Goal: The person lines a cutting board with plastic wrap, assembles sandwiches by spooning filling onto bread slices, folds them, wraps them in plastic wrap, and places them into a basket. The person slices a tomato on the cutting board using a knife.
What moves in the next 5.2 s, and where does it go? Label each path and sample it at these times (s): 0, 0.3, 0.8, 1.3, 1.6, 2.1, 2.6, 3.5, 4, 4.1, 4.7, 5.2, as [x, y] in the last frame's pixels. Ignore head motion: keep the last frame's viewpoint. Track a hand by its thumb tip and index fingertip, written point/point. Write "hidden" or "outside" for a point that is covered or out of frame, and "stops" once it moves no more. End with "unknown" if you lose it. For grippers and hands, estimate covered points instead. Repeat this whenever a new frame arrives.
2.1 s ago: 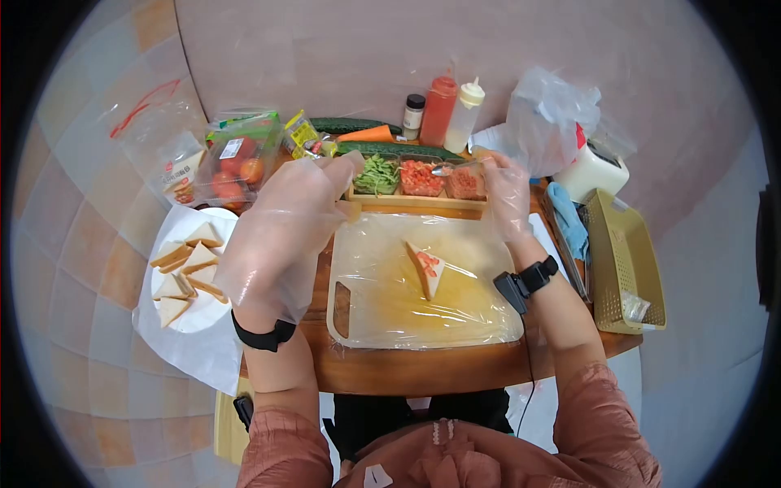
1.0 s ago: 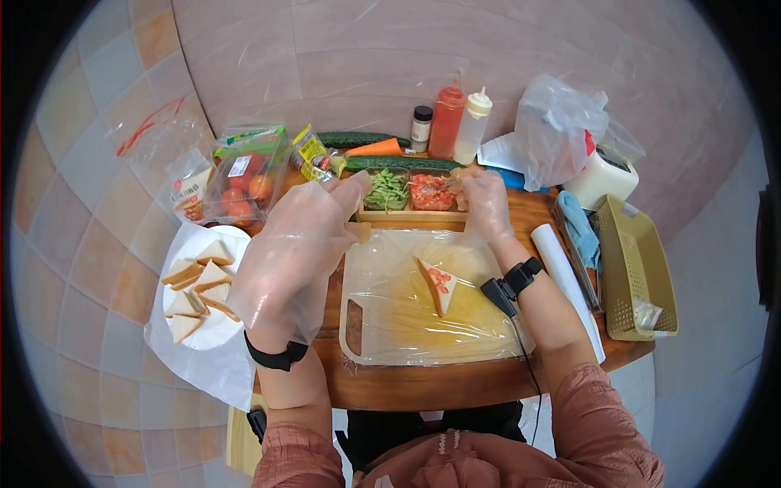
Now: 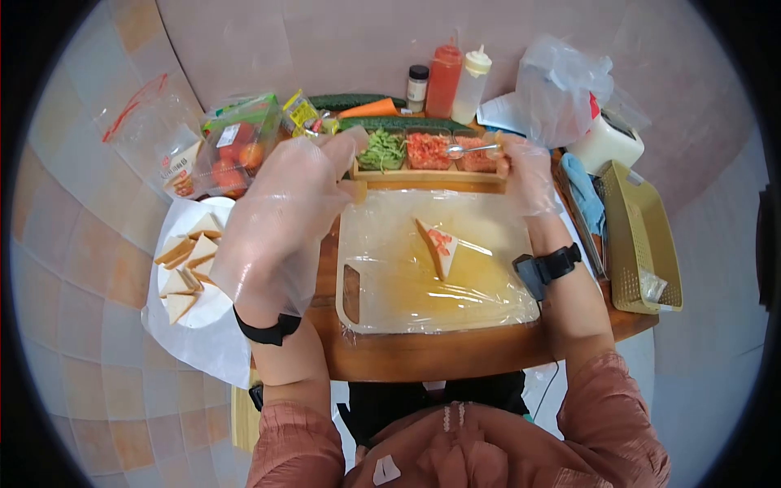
metal spoon: [470, 150] [482, 209] [475, 230] [468, 233] [468, 229] [473, 227] [471, 228] [470, 225] [472, 225] [470, 224] [463, 236] [464, 232]
spoonful of diced tomato: [454, 152] [465, 218] [459, 238] [452, 241] [451, 237] [456, 234] [455, 234] [453, 231] [454, 231] [452, 231] hidden hidden
left hand: [339, 187]/[349, 143] [345, 194]/[352, 150] [352, 192]/[360, 157] [358, 198]/[373, 159] [357, 192]/[372, 162] [354, 188]/[368, 157] [356, 190]/[371, 157] [356, 193]/[370, 158] [355, 199]/[374, 152] [353, 196]/[370, 152] [358, 196]/[375, 163] [354, 193]/[371, 155]
right hand: [503, 142]/[491, 142] [514, 184]/[506, 191] [505, 212]/[501, 215] [497, 224]/[496, 221] [499, 224]/[497, 220] [508, 217]/[505, 216] [505, 215]/[501, 215] [506, 213]/[500, 214] [506, 214]/[500, 214] [506, 214]/[501, 215] [497, 221]/[492, 223] [499, 218]/[493, 222]

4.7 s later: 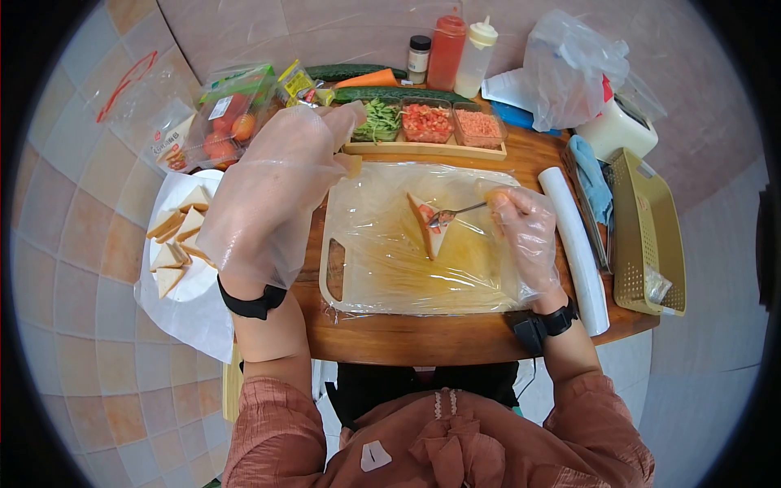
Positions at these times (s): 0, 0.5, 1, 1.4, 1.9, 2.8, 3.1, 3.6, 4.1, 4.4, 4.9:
metal spoon: [455, 213] [457, 209] [457, 212] [458, 207] [456, 208] [476, 146] [440, 112] [418, 110] [407, 103] hidden hidden
left hand: [333, 166]/[351, 130] [329, 163]/[350, 123] [325, 162]/[345, 121] [331, 164]/[349, 121] [333, 165]/[349, 118] [294, 157]/[309, 106] [279, 160]/[296, 108] [273, 147]/[283, 100] [267, 151]/[272, 107] stops
right hand: [493, 200]/[488, 201] [496, 197]/[489, 201] [495, 198]/[489, 203] [498, 196]/[492, 198] [496, 196]/[490, 198] [525, 137]/[505, 134] [480, 95]/[469, 98] [448, 90]/[439, 97] [428, 80]/[421, 87] [415, 90]/[414, 97] [417, 101]/[413, 105]

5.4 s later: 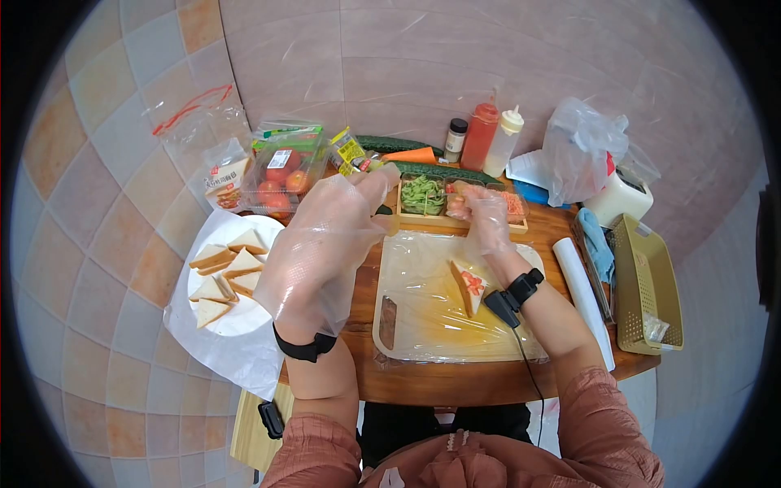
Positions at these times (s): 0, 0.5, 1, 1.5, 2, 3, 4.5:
metal spoon: hidden hidden [453, 190] [458, 191] [458, 193] [454, 192] [505, 268]
left hand: [376, 209]/[381, 181] [369, 217]/[374, 193] [364, 226]/[367, 207] [361, 231]/[363, 217] [356, 237]/[356, 227] [349, 243]/[350, 231] [395, 228]/[409, 185]
right hand: [463, 189]/[457, 189] [465, 192]/[460, 188] [476, 192]/[469, 185] [482, 185]/[474, 181] [478, 186]/[470, 186] [472, 189]/[465, 189] [529, 251]/[522, 255]

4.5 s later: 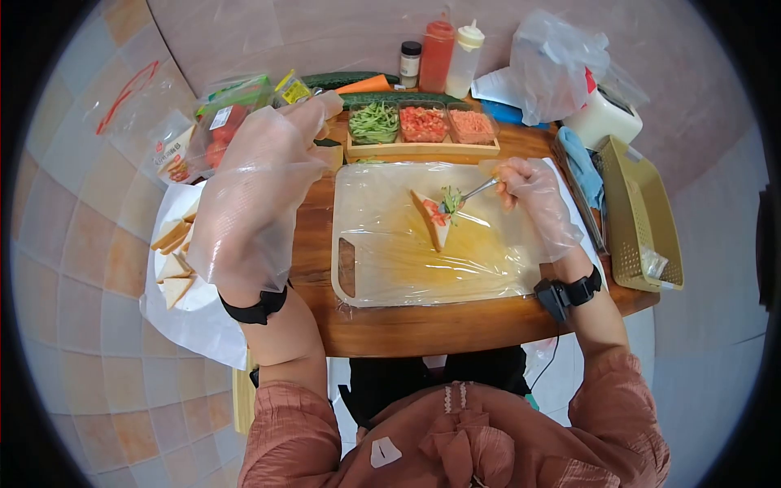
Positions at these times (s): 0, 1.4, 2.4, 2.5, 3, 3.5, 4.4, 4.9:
metal spoon: [473, 193] [457, 195] [452, 194] [452, 195] [449, 195] [443, 196] [438, 229] [437, 233]
spoonful of shredded cucumber: [451, 200] [440, 208] stops
left hand: [316, 158]/[329, 108] [319, 161]/[327, 108] [316, 162]/[332, 114] [320, 161]/[334, 112] [324, 158]/[330, 107] [317, 161]/[328, 110] [316, 159]/[327, 107] [313, 161]/[318, 125]
right hand: [499, 172]/[492, 177] [486, 170]/[480, 170] [485, 192]/[474, 169] [486, 197]/[474, 174] [486, 206]/[473, 181] [479, 210]/[469, 190] [485, 240]/[470, 225] [481, 246]/[476, 239]

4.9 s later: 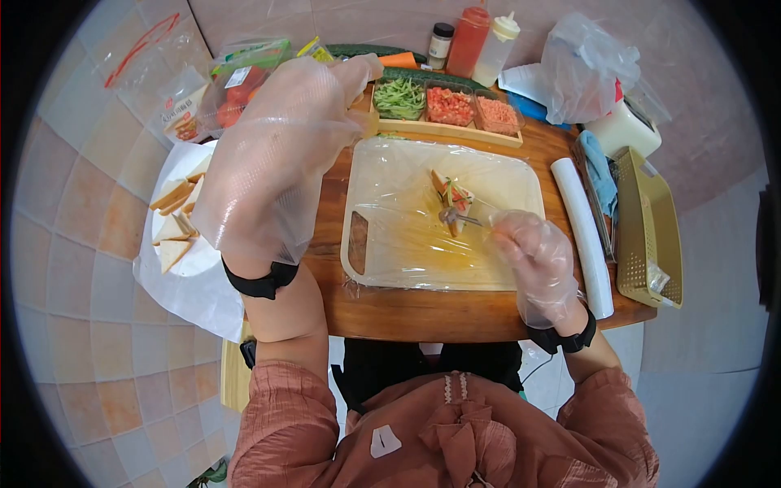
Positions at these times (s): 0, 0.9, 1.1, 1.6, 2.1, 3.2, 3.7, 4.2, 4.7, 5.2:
metal spoon: [460, 217] [472, 216] [473, 212] [475, 206] [477, 205] [444, 221] [435, 224] [427, 209] [435, 209] [439, 214]
left hand: [349, 122]/[362, 83] [355, 122]/[371, 72] [358, 125]/[373, 74] [361, 131]/[381, 79] [356, 126]/[378, 71] [333, 145]/[336, 103] [346, 119]/[365, 74] [331, 127]/[356, 69] stops
right hand: [503, 236]/[499, 228] [509, 251]/[498, 229] [513, 250]/[502, 228] [518, 246]/[507, 226] [521, 233]/[513, 217] [496, 232]/[490, 225] [432, 279]/[431, 271] [408, 255]/[406, 244] [415, 259]/[411, 244] [415, 266]/[411, 252]

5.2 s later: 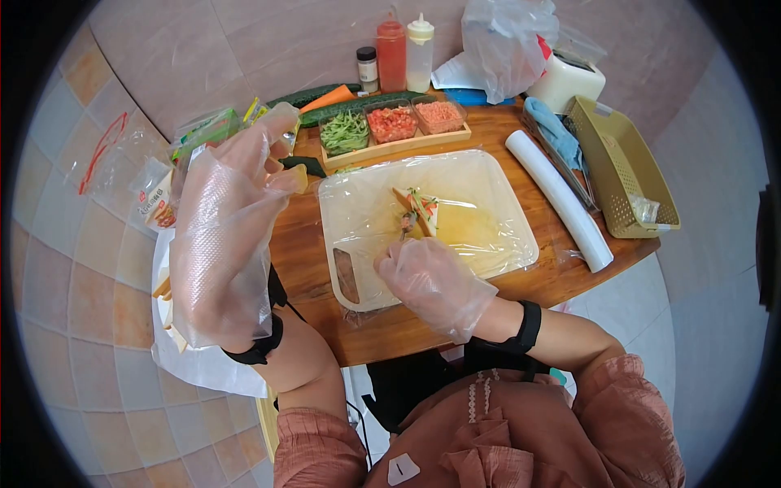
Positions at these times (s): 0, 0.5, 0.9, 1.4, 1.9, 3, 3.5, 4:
metal spoon: [406, 226] [408, 227] [412, 229] [403, 224] [409, 230] [405, 236] [415, 255] [418, 240]
left hand: [282, 185]/[282, 129] [281, 185]/[281, 127] [281, 184]/[279, 124] [284, 182]/[283, 128] [282, 183]/[280, 127] [278, 186]/[277, 128] [279, 186]/[271, 150] [274, 189]/[279, 131]
right hand: [400, 280]/[392, 269] [401, 284]/[399, 279] [411, 286]/[404, 277] [407, 277]/[400, 268] [411, 282]/[401, 270] [407, 287]/[400, 279] [465, 268]/[439, 244] [455, 270]/[449, 261]

